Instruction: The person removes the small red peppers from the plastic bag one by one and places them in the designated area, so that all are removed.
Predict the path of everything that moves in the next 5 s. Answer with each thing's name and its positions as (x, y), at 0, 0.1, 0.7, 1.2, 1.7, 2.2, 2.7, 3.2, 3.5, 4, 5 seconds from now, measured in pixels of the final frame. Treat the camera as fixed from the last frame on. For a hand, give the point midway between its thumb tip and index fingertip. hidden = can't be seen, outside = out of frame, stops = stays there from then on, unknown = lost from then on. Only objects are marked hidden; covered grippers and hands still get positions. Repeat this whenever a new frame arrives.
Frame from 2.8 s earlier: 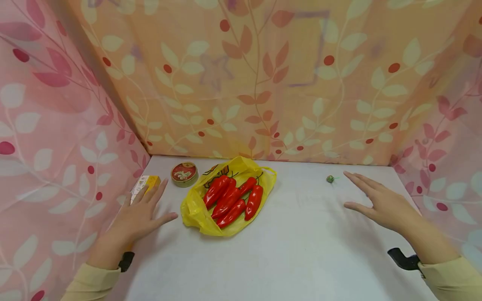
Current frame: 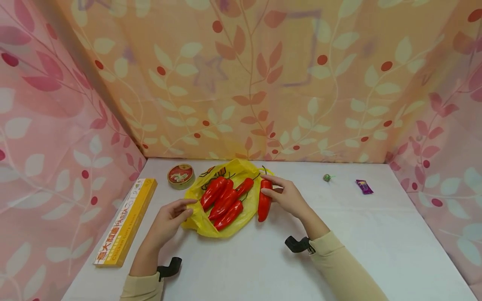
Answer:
red pepper: (264, 201) (269, 199) (300, 201) (324, 207) (352, 215) (375, 225) (381, 228) stops
right hand: (260, 185) (264, 183) (294, 186) (317, 188) (345, 196) (368, 208) (375, 209) (374, 210) (376, 203) (351, 191) (285, 191)

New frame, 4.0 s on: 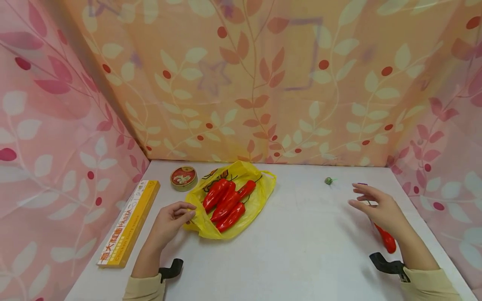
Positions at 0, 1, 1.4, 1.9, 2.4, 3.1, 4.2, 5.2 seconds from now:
red pepper: (226, 207) (226, 207) (226, 207) (226, 207) (226, 207) (225, 208) (238, 191) (295, 200)
right hand: (352, 193) (287, 193) (267, 196) (249, 198) (238, 197) (231, 195) (242, 176) (295, 187)

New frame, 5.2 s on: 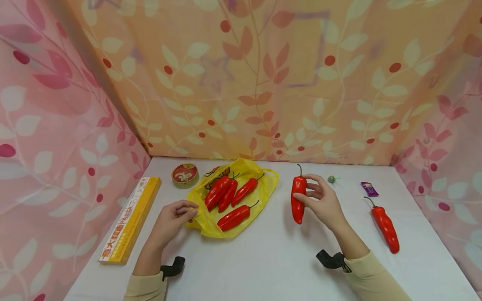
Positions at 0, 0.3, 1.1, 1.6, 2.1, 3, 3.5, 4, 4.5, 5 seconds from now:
red pepper: (298, 199) (318, 202) (365, 226) (371, 230) stops
right hand: (298, 186) (319, 188) (362, 214) (369, 219) (369, 220) (317, 196) (287, 197) (259, 204) (244, 209) (238, 207)

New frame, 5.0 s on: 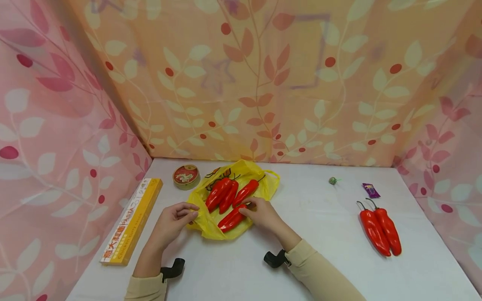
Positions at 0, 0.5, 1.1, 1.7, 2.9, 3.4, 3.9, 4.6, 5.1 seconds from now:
red pepper: (233, 218) (242, 215) (260, 209) (297, 212) (355, 229) (357, 232) (360, 233) (356, 232) (356, 232)
right hand: (239, 208) (245, 197) (258, 192) (293, 197) (349, 216) (350, 220) (353, 219) (325, 194) (298, 186)

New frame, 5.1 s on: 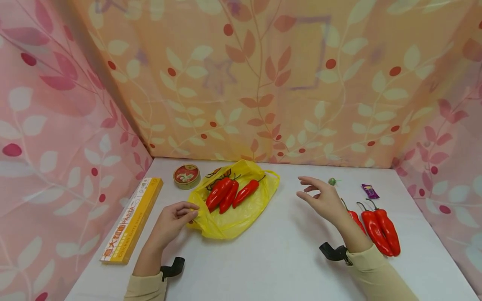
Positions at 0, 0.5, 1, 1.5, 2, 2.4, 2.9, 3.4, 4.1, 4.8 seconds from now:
red pepper: (246, 192) (246, 192) (246, 192) (243, 194) (243, 201) (257, 201) (279, 201) (304, 213) (342, 231) (347, 234)
right hand: (298, 186) (273, 182) (249, 183) (245, 184) (243, 189) (257, 187) (278, 187) (300, 197) (335, 218) (340, 220)

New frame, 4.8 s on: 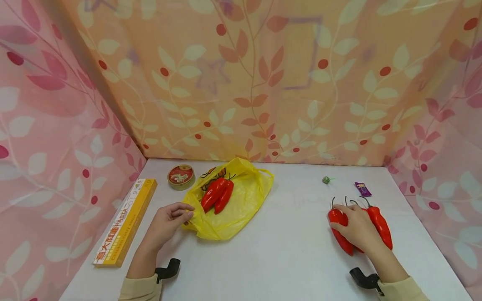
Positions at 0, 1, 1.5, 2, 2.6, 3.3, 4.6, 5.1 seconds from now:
red pepper: (214, 194) (214, 194) (214, 194) (214, 194) (214, 194) (216, 194) (283, 207) (316, 224)
right hand: (334, 218) (282, 186) (258, 184) (238, 187) (221, 182) (219, 179) (279, 193) (311, 211)

